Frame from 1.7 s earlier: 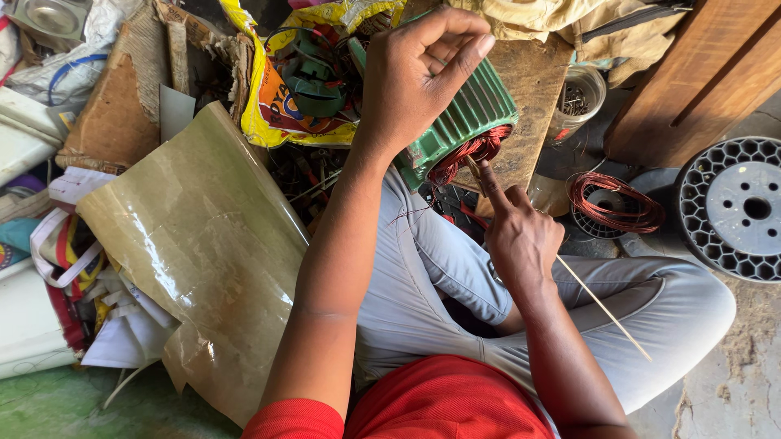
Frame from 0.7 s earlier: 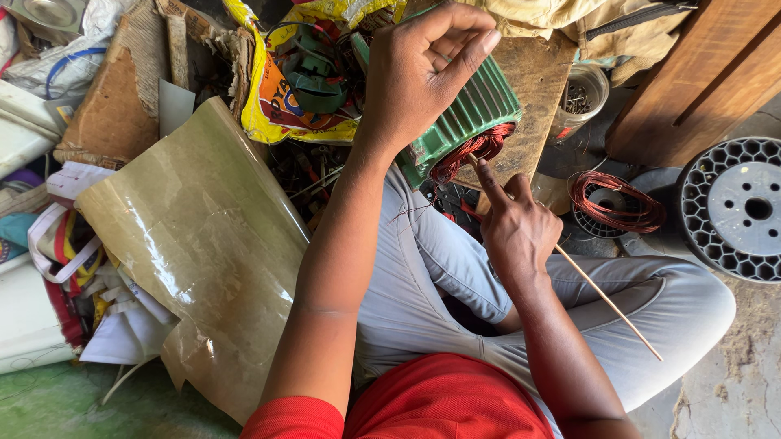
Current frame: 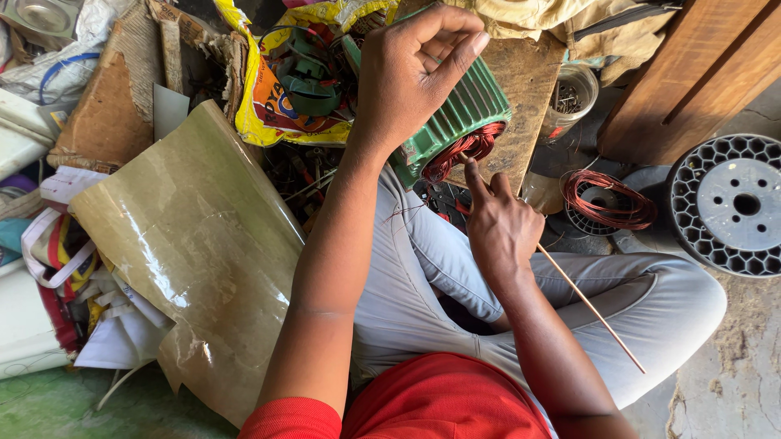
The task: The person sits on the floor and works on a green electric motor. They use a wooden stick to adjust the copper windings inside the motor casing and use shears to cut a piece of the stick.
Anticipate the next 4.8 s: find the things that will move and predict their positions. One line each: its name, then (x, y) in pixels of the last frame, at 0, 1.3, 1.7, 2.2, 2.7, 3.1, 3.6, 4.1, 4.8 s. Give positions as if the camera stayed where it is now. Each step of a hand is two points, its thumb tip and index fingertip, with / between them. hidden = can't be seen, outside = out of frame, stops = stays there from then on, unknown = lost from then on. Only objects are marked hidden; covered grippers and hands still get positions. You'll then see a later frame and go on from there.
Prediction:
thin wooden stick: (553, 262) (551, 278) (521, 197) (522, 194) (528, 189) (532, 192) stops
right hand: (491, 201)/(473, 160) (503, 215)/(489, 168) (472, 162)/(472, 155) stops

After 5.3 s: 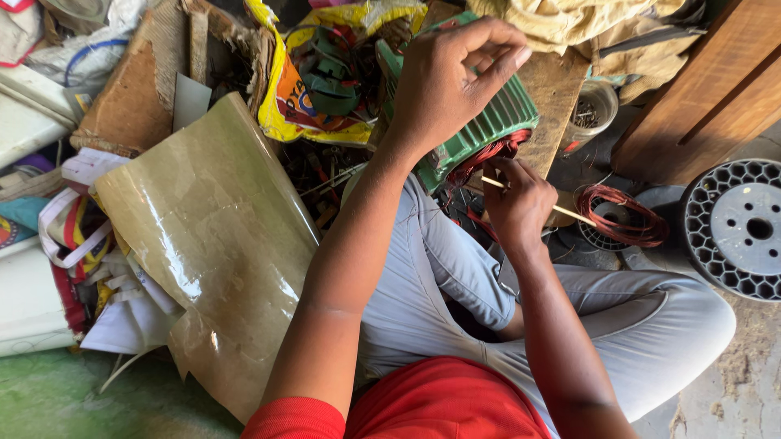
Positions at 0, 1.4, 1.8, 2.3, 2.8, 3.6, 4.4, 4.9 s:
thin wooden stick: (550, 205) (547, 198) (566, 228) (582, 249) (545, 212) (540, 200) (589, 240) (578, 246)
right hand: (488, 169)/(492, 165) (484, 169)/(489, 165) (489, 184)/(515, 169) (509, 185)/(502, 153) (487, 172)/(493, 165) (488, 164)/(492, 162) (506, 189)/(490, 161) (504, 191)/(487, 162)

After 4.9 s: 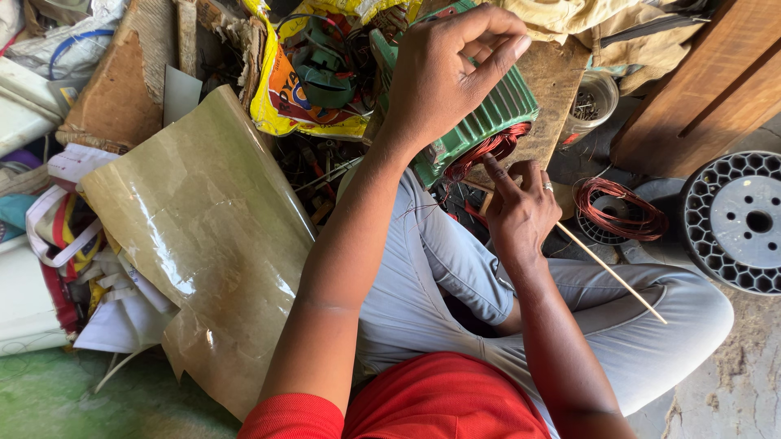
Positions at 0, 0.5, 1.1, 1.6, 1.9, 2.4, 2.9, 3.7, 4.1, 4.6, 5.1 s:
thin wooden stick: (577, 241) (573, 238) (572, 247) (578, 246) (597, 243) (606, 246) (591, 241) (576, 223) (579, 223) (593, 233) (588, 254)
left hand: (523, 44)/(519, 37) (523, 41)/(522, 32) (487, 206)/(481, 152) (492, 213)/(476, 162) (490, 214)/(478, 165) (494, 215)/(479, 167) (496, 219)/(476, 165) (496, 218)/(478, 165) (496, 218)/(478, 164) (492, 216)/(473, 162) (492, 213)/(469, 163)

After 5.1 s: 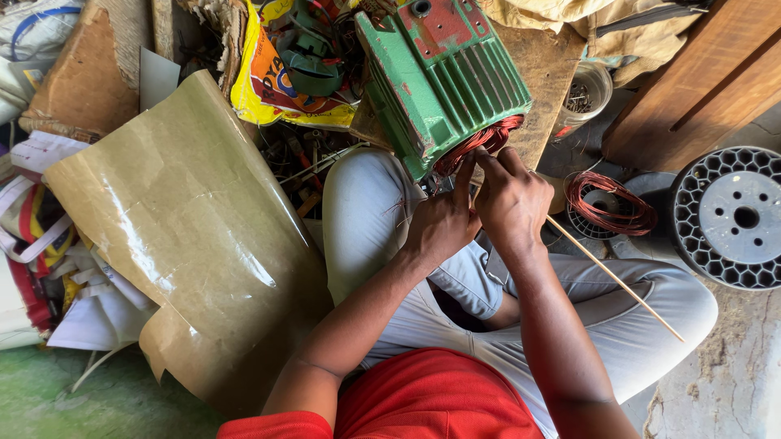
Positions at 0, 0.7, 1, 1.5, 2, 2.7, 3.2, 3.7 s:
thin wooden stick: (581, 248) (575, 260) (549, 256) (568, 251) (556, 240) (536, 250) (534, 250) (548, 251)
left hand: (484, 206)/(462, 154) (460, 223)/(465, 196) (468, 70)/(459, 32) (507, 69)/(503, 29) (507, 66)/(503, 32) (506, 62)/(503, 27) (500, 65)/(499, 30) (501, 66)/(499, 32)
right hand: (493, 175)/(476, 150) (476, 190)/(474, 153) (482, 185)/(476, 150) (484, 182)/(475, 146) (489, 176)/(476, 142) (479, 170)/(468, 140) (486, 182)/(477, 143) (489, 179)/(473, 138)

